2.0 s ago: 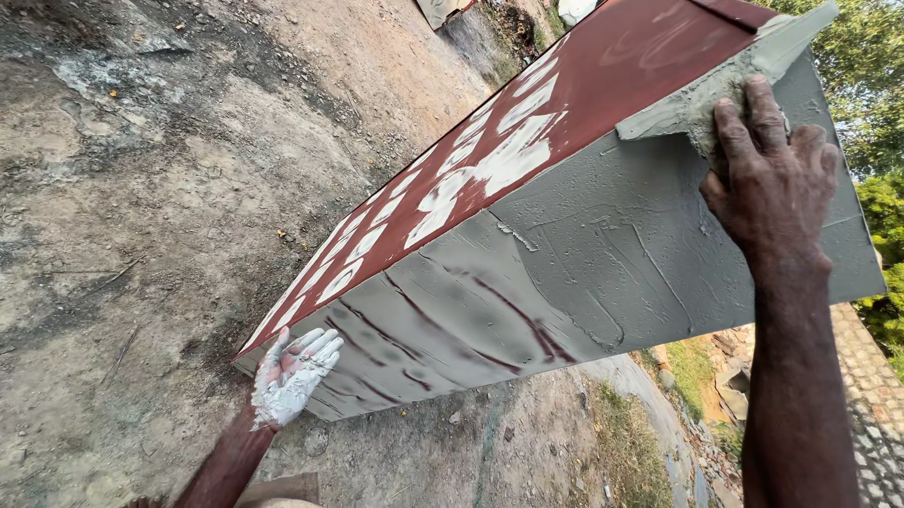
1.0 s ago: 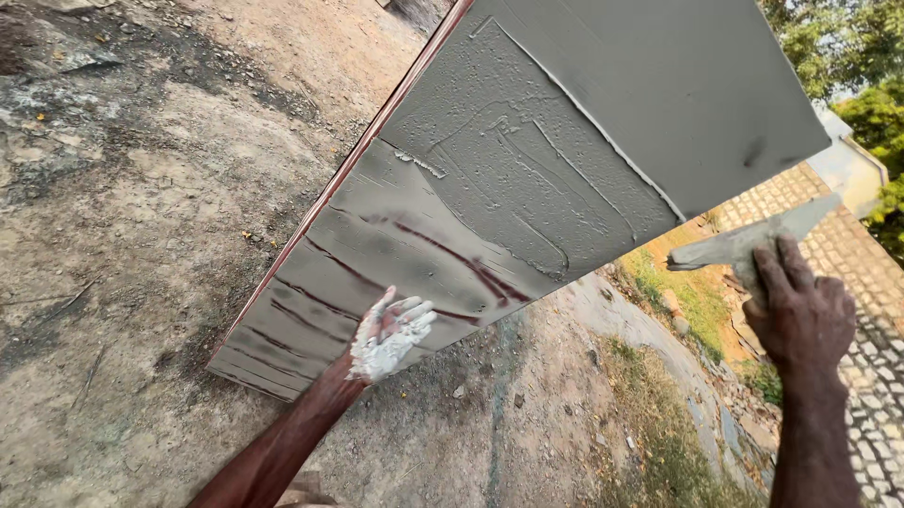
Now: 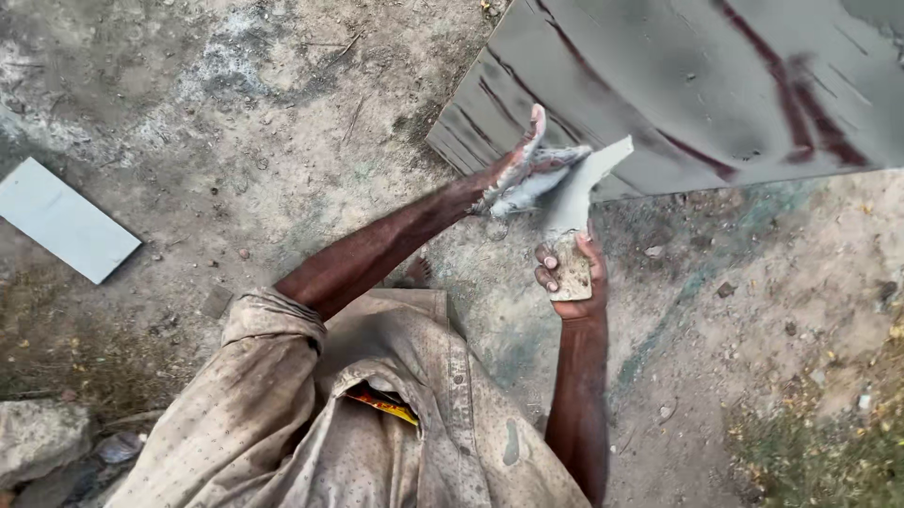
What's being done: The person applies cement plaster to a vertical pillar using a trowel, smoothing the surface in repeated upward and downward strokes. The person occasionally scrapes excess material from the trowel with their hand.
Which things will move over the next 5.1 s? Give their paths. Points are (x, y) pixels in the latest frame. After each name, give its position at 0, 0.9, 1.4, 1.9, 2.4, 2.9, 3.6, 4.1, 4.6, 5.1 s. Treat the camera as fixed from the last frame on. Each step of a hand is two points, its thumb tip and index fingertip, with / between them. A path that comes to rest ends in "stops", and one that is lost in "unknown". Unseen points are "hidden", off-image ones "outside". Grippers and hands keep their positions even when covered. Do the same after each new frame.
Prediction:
T-shaped plastering trowel: (572, 212) outside outside outside (889, 208) (563, 209) (575, 203) outside outside outside
left hand: (544, 107)/(593, 153) (352, 210)/(387, 215) (353, 217)/(384, 225) (389, 228)/(416, 234) (481, 238)/(504, 248) (571, 101)/(612, 151) (468, 75)/(540, 99) (413, 83)/(475, 98) (364, 123)/(418, 128) (405, 127)/(455, 137)
right hand: (586, 233)/(579, 213) outside outside (884, 159)/outside (822, 239)/(879, 207) (535, 260)/(577, 207) (580, 231)/(559, 197) (837, 106)/outside outside outside

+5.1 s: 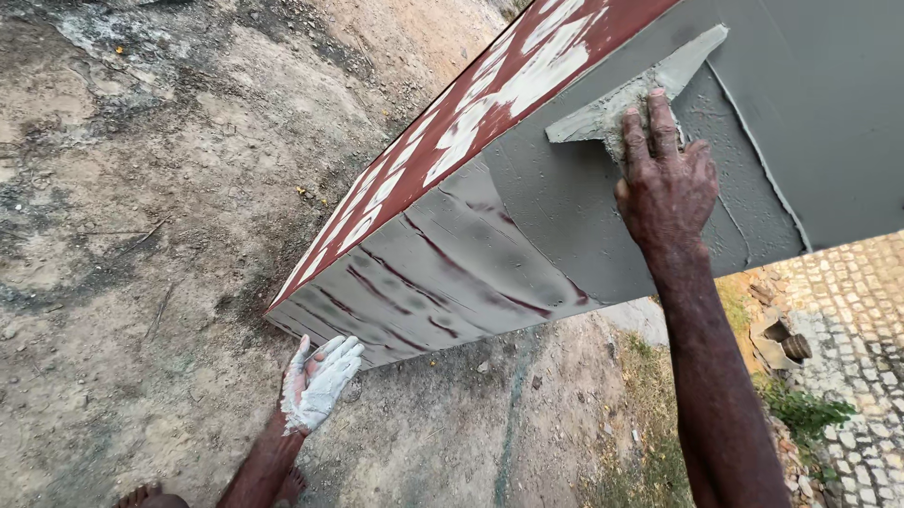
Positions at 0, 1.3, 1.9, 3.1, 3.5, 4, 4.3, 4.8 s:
T-shaped plastering trowel: (638, 104) (447, 372) (548, 375) outside (889, 131) (735, 360) (538, 386) (435, 381)
left hand: (304, 320)/(352, 320) (381, 298)/(437, 288) (402, 258)/(479, 271) (219, 364)/(278, 356) (257, 351)/(312, 348) (418, 302)/(458, 307) (452, 334)/(523, 353) (384, 285)/(429, 311)
right hand: (636, 176)/(632, 113) (438, 409)/(454, 360) (561, 387)/(539, 361) (809, 52)/outside (878, 187)/(891, 141) (744, 399)/(726, 355) (535, 424)/(529, 380) (437, 418)/(430, 373)

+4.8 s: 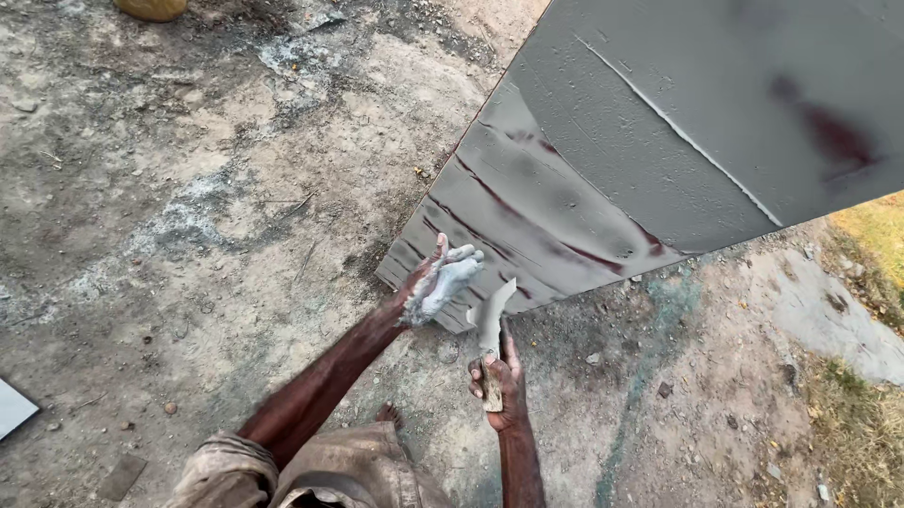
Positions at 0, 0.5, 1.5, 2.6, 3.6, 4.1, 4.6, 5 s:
T-shaped plastering trowel: (492, 332) (526, 286) (583, 135) (622, 328) (548, 192) (547, 148) (616, 239) (671, 305)
left hand: (435, 225)/(478, 253) (377, 232)/(389, 256) (331, 363)/(353, 372) (450, 317)/(478, 326) (335, 320)/(362, 321) (311, 382)/(337, 389) (336, 377)/(363, 381) (388, 393)/(402, 403)
right hand: (485, 364)/(492, 326) (514, 317)/(530, 286) (613, 197)/(596, 144) (598, 367)/(627, 331) (531, 255)/(551, 204) (570, 190)/(552, 157) (624, 285)/(612, 249) (666, 338)/(664, 307)

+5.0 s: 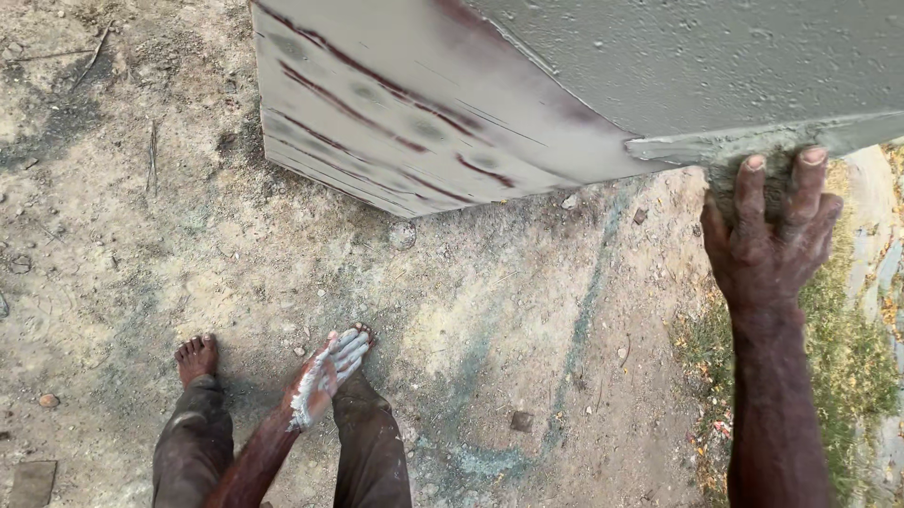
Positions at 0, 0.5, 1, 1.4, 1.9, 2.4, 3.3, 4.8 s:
T-shaped plastering trowel: (760, 152) (597, 215) (389, 291) (361, 344) (743, 53) (509, 142) (482, 255) hidden
left hand: (332, 333)/(357, 328) (463, 191)/(488, 205) (195, 181)/(337, 146) (352, 227)/(417, 215) (218, 301)/(282, 273) (274, 247)/(321, 247) (266, 111)/(389, 130) (81, 97)/(223, 41)
right hand: (729, 202)/(760, 165) (562, 263)/(623, 213) (376, 370)/(397, 291) (396, 364)/(360, 331) (613, 140)/(768, 91) (449, 177)/(517, 147) (501, 314)/(470, 244) unknown

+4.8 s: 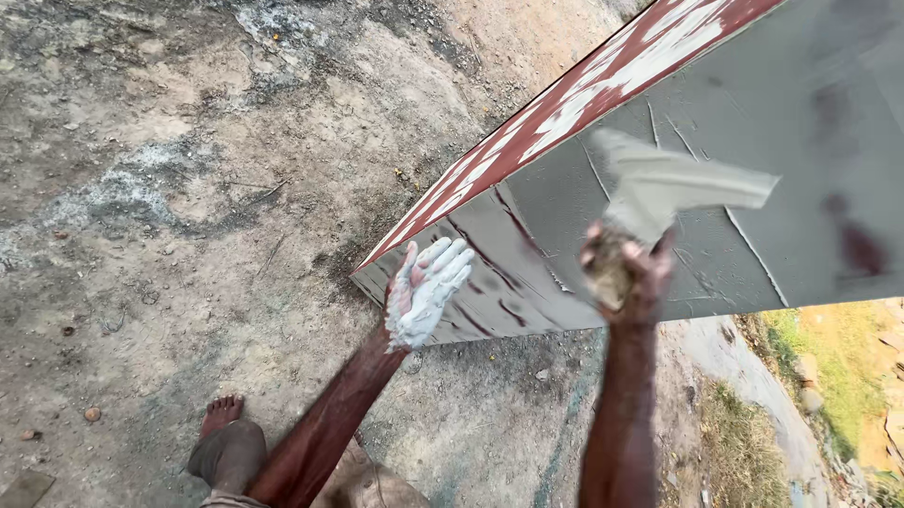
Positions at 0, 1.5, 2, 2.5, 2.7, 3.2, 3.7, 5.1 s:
T-shaped plastering trowel: (653, 198) (681, 120) (747, 242) (705, 373) (541, 377) (471, 381) (453, 358) (582, 309)
left hand: (407, 244)/(449, 239) (286, 322)/(328, 328) (345, 324)/(380, 328) (537, 324)/(563, 353) (504, 319)/(549, 346) (436, 295)/(463, 310) (366, 315)/(385, 323) (325, 408)/(337, 413)
right hand: (624, 244)/(647, 191) (678, 179)/(675, 127) (724, 296)/(738, 248) (692, 413)/(708, 370) (534, 429)/(552, 381) (475, 407)/(470, 383) (479, 382)/(430, 379) (583, 341)/(575, 314)

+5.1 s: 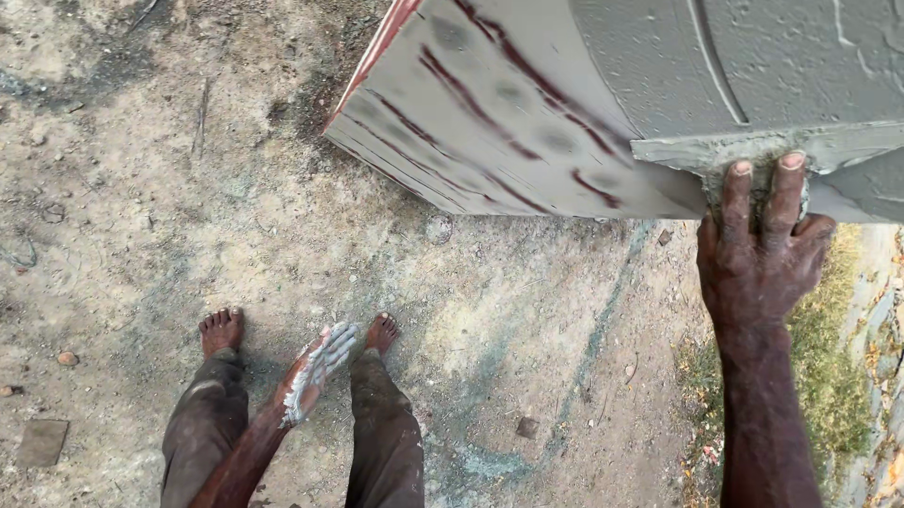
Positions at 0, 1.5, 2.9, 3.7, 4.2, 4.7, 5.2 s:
T-shaped plastering trowel: (756, 158) (591, 277) outside outside (503, 346) (477, 364) outside
left hand: (325, 331)/(349, 323) (384, 161)/(466, 166) (183, 284)/(263, 268) (473, 254)/(516, 262) (433, 257)/(492, 244) (515, 170)/(559, 233) (383, 243)/(422, 252)
right hand: (738, 218)/(745, 176) (591, 331)/(560, 275) outside outside (496, 422)/(526, 354) (487, 450)/(493, 361) (901, 232)/outside

